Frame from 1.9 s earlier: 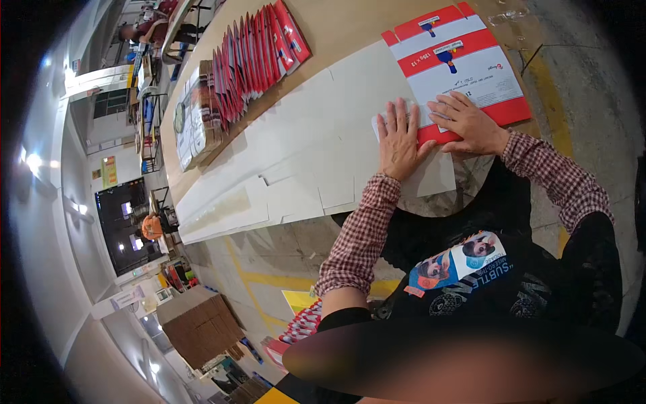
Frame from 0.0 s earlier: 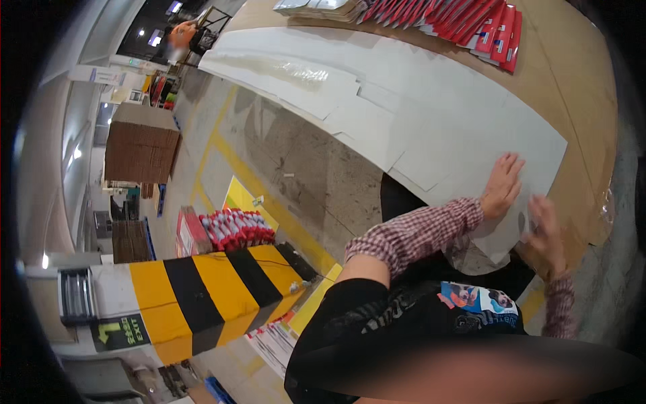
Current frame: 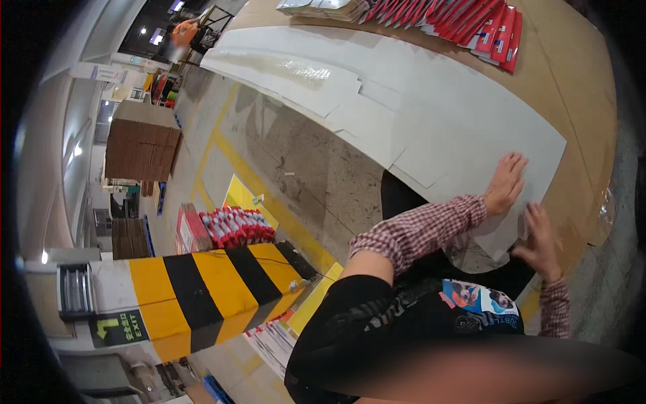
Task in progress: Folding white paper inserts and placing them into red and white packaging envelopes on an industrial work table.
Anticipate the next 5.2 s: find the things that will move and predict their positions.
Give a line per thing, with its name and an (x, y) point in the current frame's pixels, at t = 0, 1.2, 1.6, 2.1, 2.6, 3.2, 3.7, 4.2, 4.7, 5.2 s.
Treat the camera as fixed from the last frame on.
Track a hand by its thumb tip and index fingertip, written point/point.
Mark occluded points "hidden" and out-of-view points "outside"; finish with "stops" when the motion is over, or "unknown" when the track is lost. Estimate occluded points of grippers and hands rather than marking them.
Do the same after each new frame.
red and white carton blank: (495, 146) (553, 207) (560, 227) (555, 230) (569, 213) (557, 215) (554, 215) (549, 212) (557, 216) (559, 217)
left hand: (518, 182)/(520, 157) (526, 225)/(533, 219) (520, 248)/(545, 240) (519, 251)/(535, 242) (505, 297)/(544, 259) (500, 203)/(499, 188) (455, 218)/(482, 196) (456, 170)/(425, 151) (504, 236)/(525, 192) (509, 231)/(523, 191)
right hand: (520, 236)/(525, 201) (566, 272)/(566, 269) (547, 257)/(559, 237) (541, 266)/(554, 247) (557, 255)/(574, 235) (537, 248)/(558, 228) (505, 234)/(510, 207) (500, 233)/(506, 205) (513, 239)/(522, 209) (515, 240)/(532, 214)

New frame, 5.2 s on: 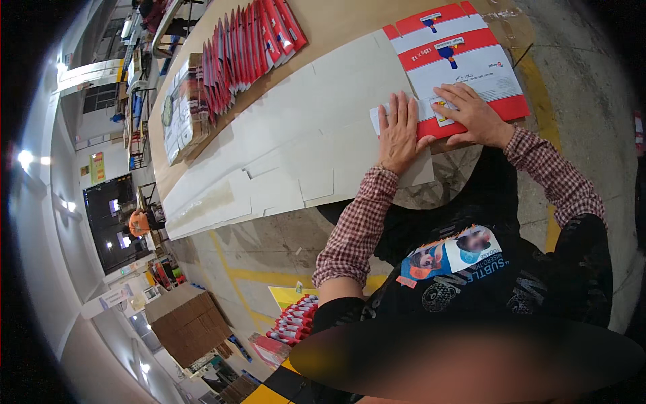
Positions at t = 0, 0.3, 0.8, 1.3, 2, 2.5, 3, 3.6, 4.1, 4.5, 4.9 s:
red and white carton blank: (454, 79) (456, 79) (458, 48) (371, 5) (303, 21) stops
red and white carton blank: hidden hidden (353, 117) (353, 117) (365, 126) (439, 100) (441, 80) (457, 94) (484, 99) (453, 73) (449, 79)
left hand: (436, 138)/(410, 99) (432, 129)/(422, 98) (432, 106)/(423, 77) (447, 180)/(431, 140) (497, 132)/(492, 125) (441, 152)/(442, 129) (449, 107)/(441, 106) (428, 133)/(422, 113) (500, 169)/(502, 119) (438, 161)/(430, 126) (401, 130)/(391, 119)
right hand: (448, 138)/(436, 105) (448, 133)/(438, 106) (486, 95)/(483, 79) outside (440, 75)/(419, 64) (521, 139)/(503, 111) (498, 96)/(491, 70) unknown

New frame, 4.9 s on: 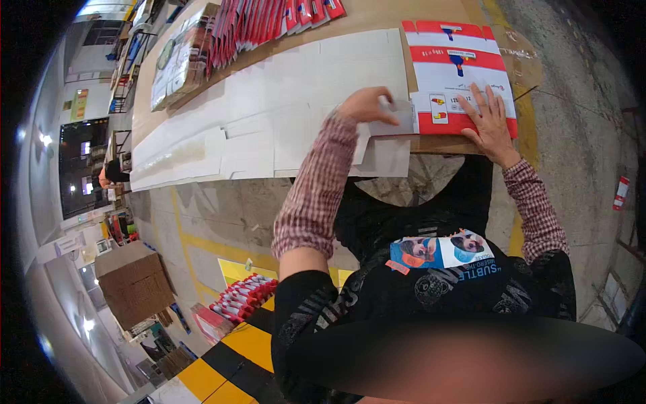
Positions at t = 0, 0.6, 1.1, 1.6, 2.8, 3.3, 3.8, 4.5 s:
red and white carton blank: (454, 86) (450, 89) (448, 90) (457, 88) (463, 87) outside outside outside
red and white carton blank: hidden hidden hidden hidden (359, 94) (359, 94) (359, 94) (417, 97)
left hand: (393, 123)/(385, 111) (359, 163)/(365, 134) (344, 124)/(333, 121) (417, 141)/(406, 95) (416, 120)/(420, 95) (423, 157)/(408, 116) (415, 171)/(412, 145) (507, 173)/(504, 170)
right hand: (462, 128)/(463, 97) (413, 139)/(400, 116) (409, 142)/(397, 116) (435, 144)/(417, 116) (530, 123)/(526, 110) (504, 14)/outside outside (483, 152)/(465, 114)

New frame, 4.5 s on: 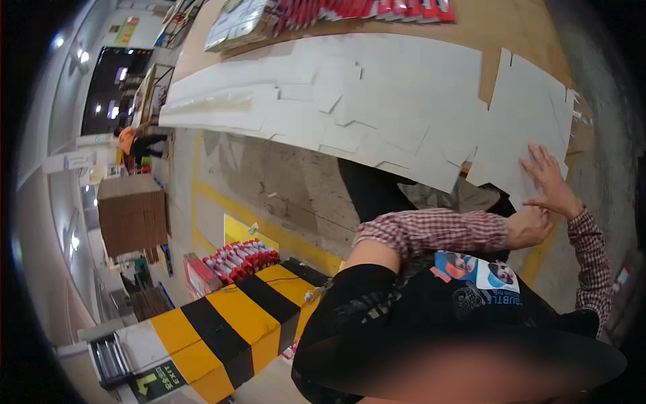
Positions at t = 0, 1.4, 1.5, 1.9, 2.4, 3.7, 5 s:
red and white carton blank: (485, 126) (512, 140) (515, 141) (557, 171) (544, 138) (514, 130) (525, 135)
left hand: (539, 225)/(537, 220) (480, 163)/(485, 146) (492, 181)/(505, 162) (520, 239)/(544, 197) (463, 156)/(459, 147) (396, 128)/(375, 124) (478, 162)/(479, 124)

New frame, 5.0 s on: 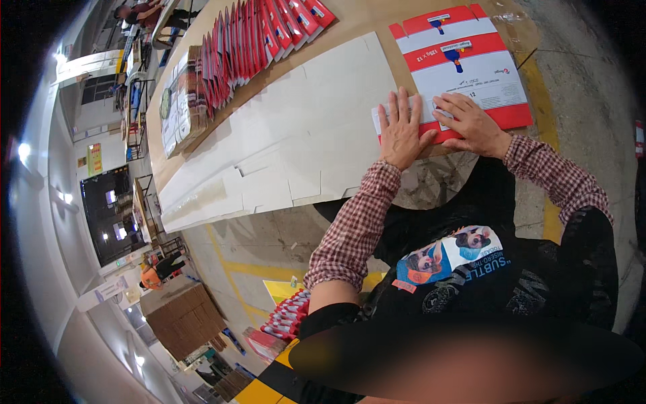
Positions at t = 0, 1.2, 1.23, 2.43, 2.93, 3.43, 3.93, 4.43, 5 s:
red and white carton blank: (460, 81) outside outside (303, 22) stops
red and white carton blank: (348, 116) (348, 116) (348, 116) (431, 91) (438, 86) (457, 96) (514, 97) (461, 73) (457, 82)
left hand: (434, 133)/(415, 97) (432, 179)/(413, 141) (432, 176)/(415, 140) (430, 138)/(435, 121) (456, 124)/(454, 102) (439, 138)/(441, 120) (506, 187)/(511, 129) (413, 130)/(404, 126) (394, 160)/(393, 135)
right hand: (446, 144)/(438, 113) outside outside (512, 158)/(489, 120) (505, 97)/(500, 82) (497, 123)/(484, 98) (528, 117)/(534, 98) (481, 114)/(472, 83) (426, 145)/(406, 122)

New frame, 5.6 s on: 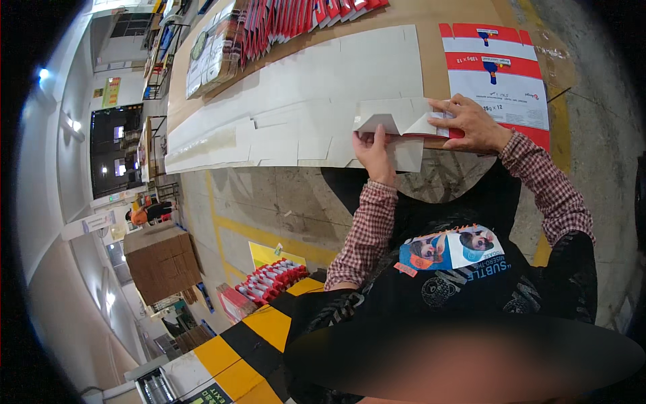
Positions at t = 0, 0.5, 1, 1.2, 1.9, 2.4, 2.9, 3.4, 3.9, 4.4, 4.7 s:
red and white carton blank: (485, 93) (490, 93) (495, 93) (495, 93) (516, 63) (467, 6) outside stops
red and white carton blank: hidden hidden hidden hidden (386, 95) (386, 95) (386, 95) (464, 93) (478, 100) (479, 120) (482, 121)
left hand: (379, 126)/(357, 122) (455, 148)/(443, 95) (461, 142)/(446, 95) (459, 137)/(453, 98) (479, 120)/(476, 88) (441, 172)/(433, 134) (429, 169)/(436, 142) (499, 188)/(504, 177) (468, 163)/(480, 127) (472, 163)/(484, 148) (474, 173)/(490, 156)
right hand: (445, 148)/(435, 119) (470, 146)/(453, 119) (472, 149)/(467, 113) (466, 151)/(467, 115) (507, 117)/(525, 100) outside outside (512, 185)/(498, 133) (531, 163)/(515, 140) (532, 179)/(522, 149) (542, 180)/(532, 162)

